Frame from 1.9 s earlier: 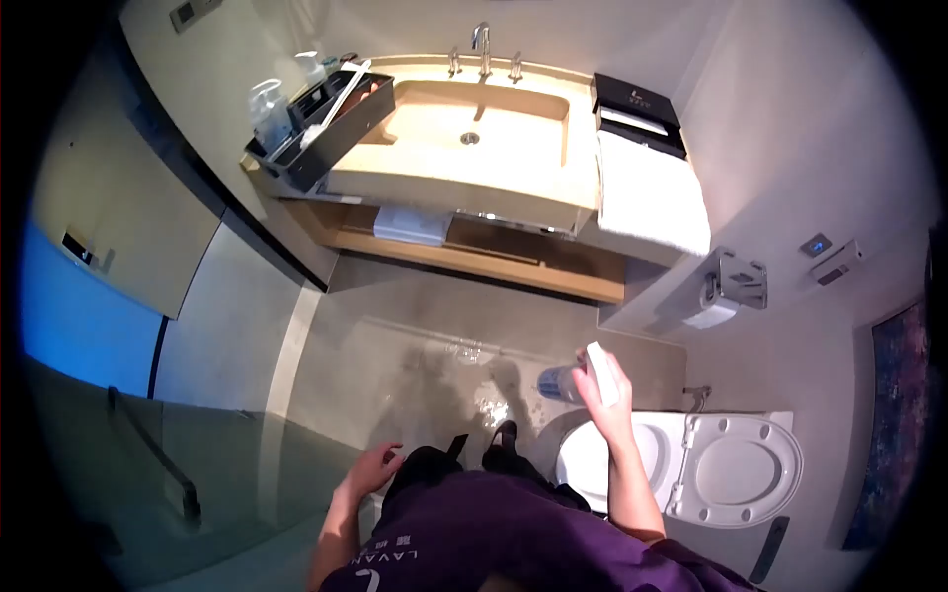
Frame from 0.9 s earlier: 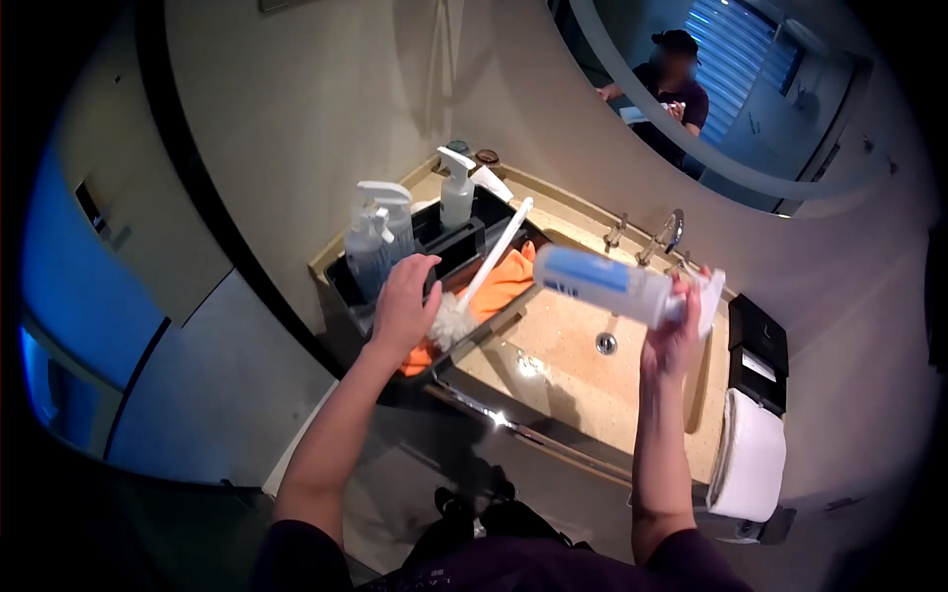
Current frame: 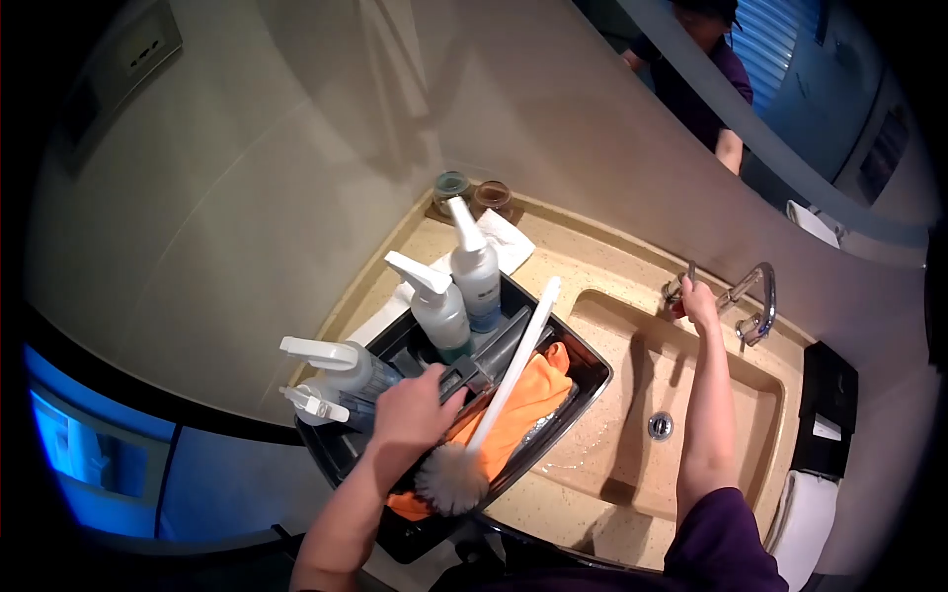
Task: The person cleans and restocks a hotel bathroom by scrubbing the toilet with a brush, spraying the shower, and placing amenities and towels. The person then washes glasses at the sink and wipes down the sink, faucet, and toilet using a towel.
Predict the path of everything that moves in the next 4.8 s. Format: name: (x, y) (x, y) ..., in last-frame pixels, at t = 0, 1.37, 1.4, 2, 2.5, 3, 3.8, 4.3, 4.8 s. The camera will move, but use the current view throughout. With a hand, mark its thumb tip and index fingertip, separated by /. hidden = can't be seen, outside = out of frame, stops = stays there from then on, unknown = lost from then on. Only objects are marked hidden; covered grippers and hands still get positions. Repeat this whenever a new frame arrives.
black cleaning caddy with supplies: (456, 403) (233, 522) (226, 517) (197, 476) (195, 467) (152, 448) (120, 182) (122, 169) (122, 169)
left hand: (457, 395)/(435, 389) (191, 517)/(187, 513) (186, 511)/(183, 508) (170, 474)/(168, 475) (164, 468)/(171, 469) (119, 416)/(131, 423) (111, 156)/(114, 164) (115, 148)/(116, 146) (158, 166)/(159, 150)
right hand: (683, 275)/(687, 296) (222, 480)/(224, 469) (217, 473)/(219, 463) (196, 429)/(196, 420) (215, 488)/(212, 475) (206, 486)/(206, 479) (164, 201)/(172, 195) (197, 127)/(199, 122) (203, 123)/(208, 119)

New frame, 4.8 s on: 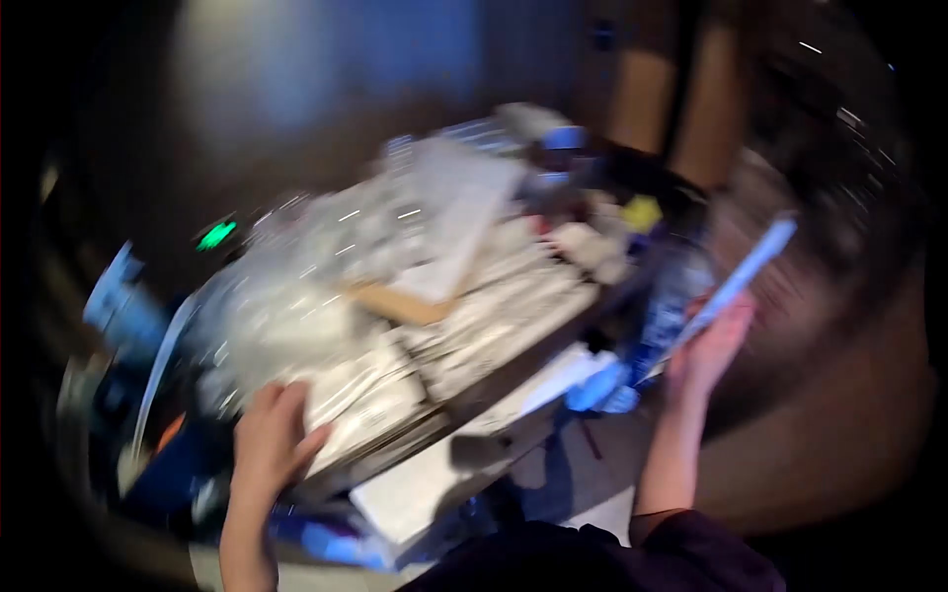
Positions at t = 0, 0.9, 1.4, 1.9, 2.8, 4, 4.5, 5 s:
white dental kit packet: hidden outside hidden hidden hidden (878, 319) (880, 317) hidden
slim white amenity packet: (726, 296) outside hidden hidden hidden (880, 325) (881, 323) hidden
left hand: (320, 433)/(303, 393) outside unknown
right hand: (725, 303)/(719, 297) outside unknown

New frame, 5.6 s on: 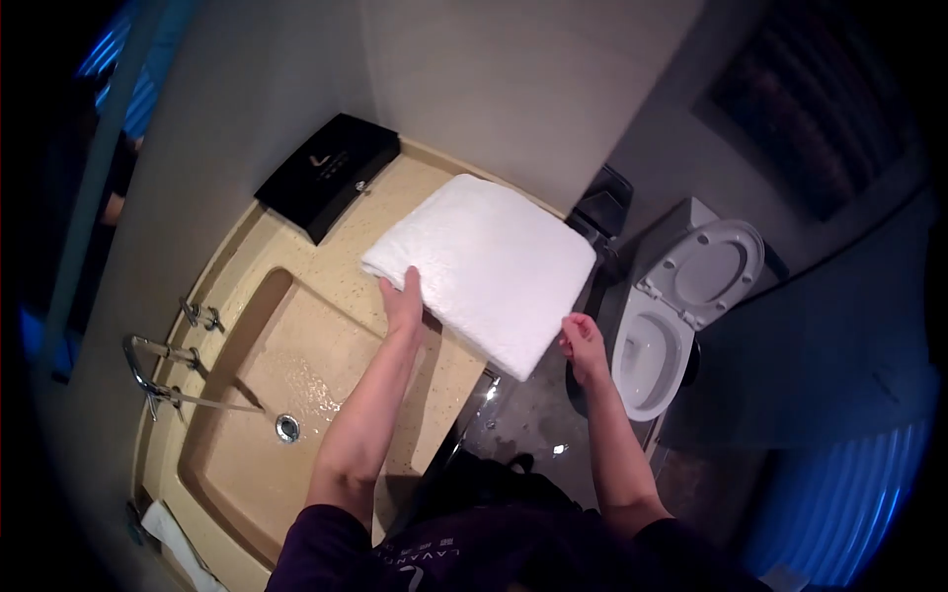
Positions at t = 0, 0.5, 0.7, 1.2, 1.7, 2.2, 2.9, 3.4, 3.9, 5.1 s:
large white towel: (481, 269) (684, 482) (711, 568) (733, 552) (769, 557) (802, 546) (803, 536) (799, 544) (793, 552) (840, 493)
left hand: (415, 265)/(400, 268) (700, 576)/(708, 575) outside (771, 524)/(773, 512) (774, 532)/(765, 532) (826, 513)/(818, 509) (833, 501)/(827, 506) (797, 543)/(797, 540) (778, 520)/(772, 523) (881, 439)/(879, 435)
right hand: (565, 322)/(564, 319) (708, 488)/(699, 468) (703, 545)/(697, 531) (711, 579)/(708, 573) (758, 588)/(754, 590) (787, 562)/(786, 557) (776, 561)/(772, 557) (771, 573)/(766, 572) outside (848, 557)/(847, 553)

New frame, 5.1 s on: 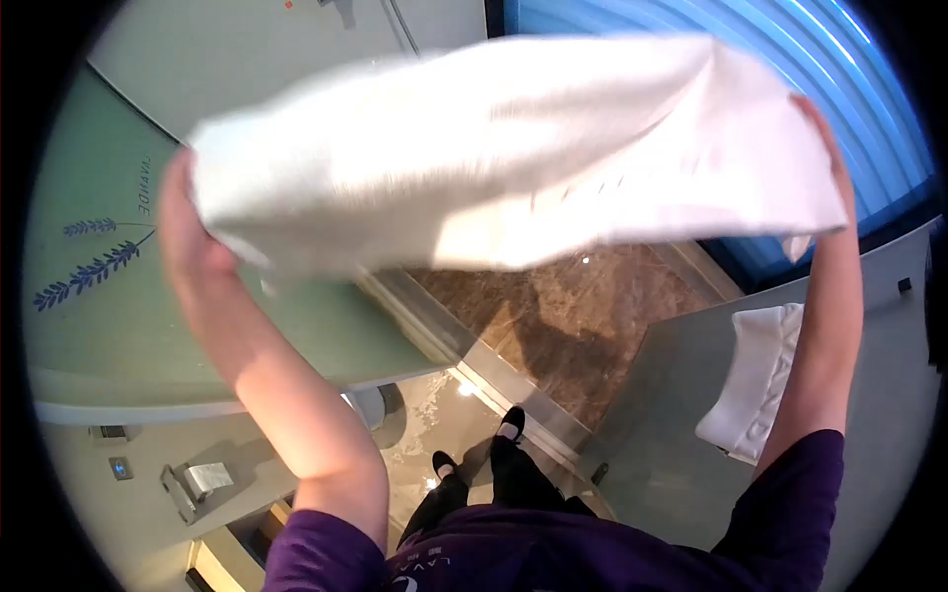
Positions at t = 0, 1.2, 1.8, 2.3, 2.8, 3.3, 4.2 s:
large white towel: (511, 155) (444, 403) hidden hidden hidden hidden hidden
left hand: (198, 150)/(222, 137) (361, 580)/(369, 580) outside outside outside outside outside
right hand: (807, 113)/(791, 102) (447, 470)/(448, 467) (238, 567)/(242, 565) outside outside outside outside

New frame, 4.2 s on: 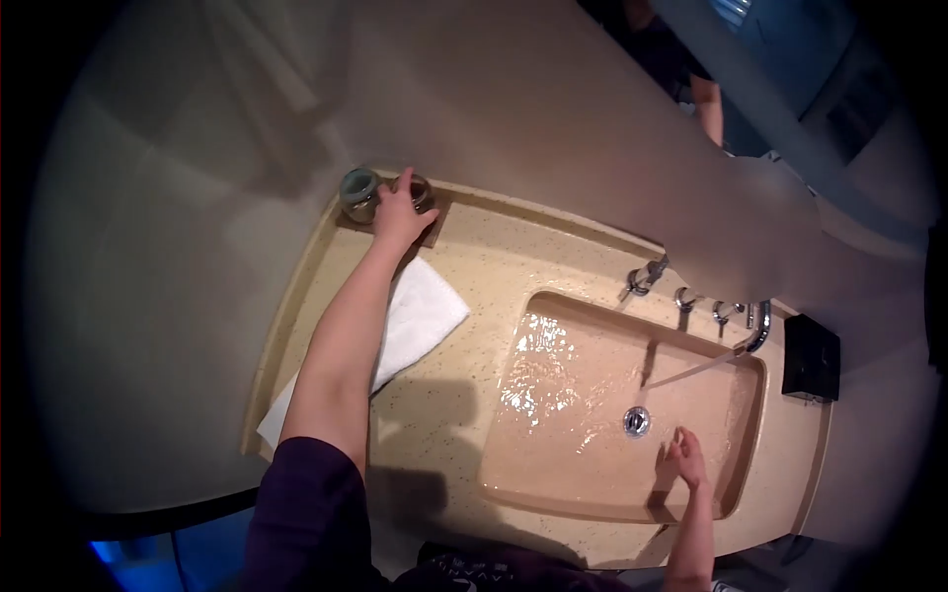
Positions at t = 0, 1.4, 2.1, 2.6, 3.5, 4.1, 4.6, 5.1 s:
brown-tinted drinking glass: (416, 194) hidden (587, 244) (422, 197) (412, 202) stops
blue-tinted drinking glass: (360, 192) (360, 192) (360, 192) (360, 192) (347, 160) hidden hidden (318, 198)
right hand: (671, 447)/(680, 429) (659, 471)/(662, 453) (656, 473)/(666, 450) (645, 469)/(667, 438) (639, 465)/(665, 435) (630, 489)/(660, 448) (557, 489)/(552, 454) (667, 408)/(684, 391)

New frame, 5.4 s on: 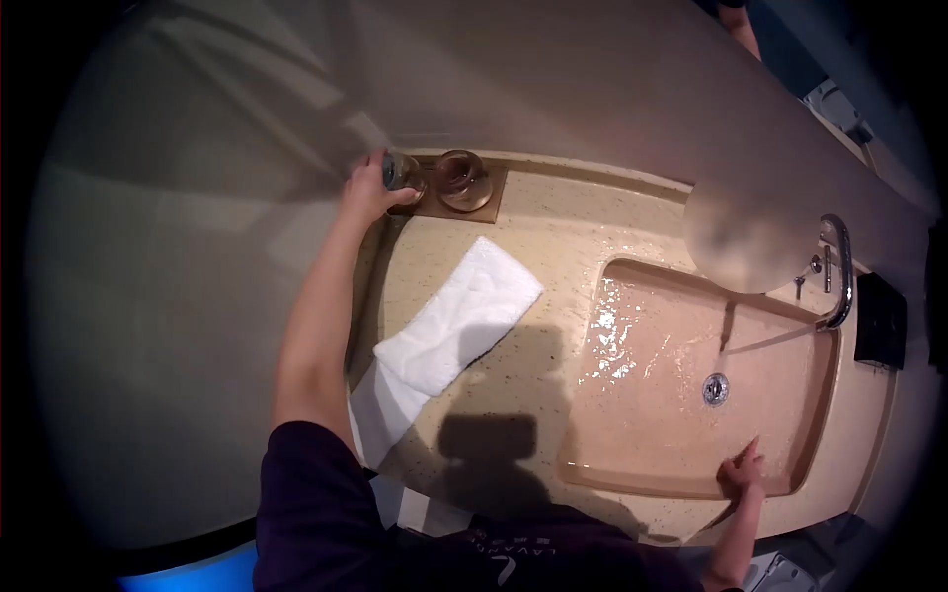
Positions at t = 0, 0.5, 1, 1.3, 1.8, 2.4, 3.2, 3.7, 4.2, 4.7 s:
small white hand towel: (441, 340) (441, 340) (441, 340) (471, 349) outside (699, 588) outside outside outside outside
left hand: (411, 195)/(381, 150) (717, 206)/(687, 219) (751, 232)/(738, 248) (470, 335)/(442, 296) outside (662, 575)/(661, 567) outside outside outside outside
right hand: (728, 462)/(760, 439) (637, 435)/(649, 411) (678, 473)/(687, 457) (688, 499)/(697, 485) outside/(623, 584) (784, 531)/(805, 518) (689, 559)/(694, 548) outside outside outside

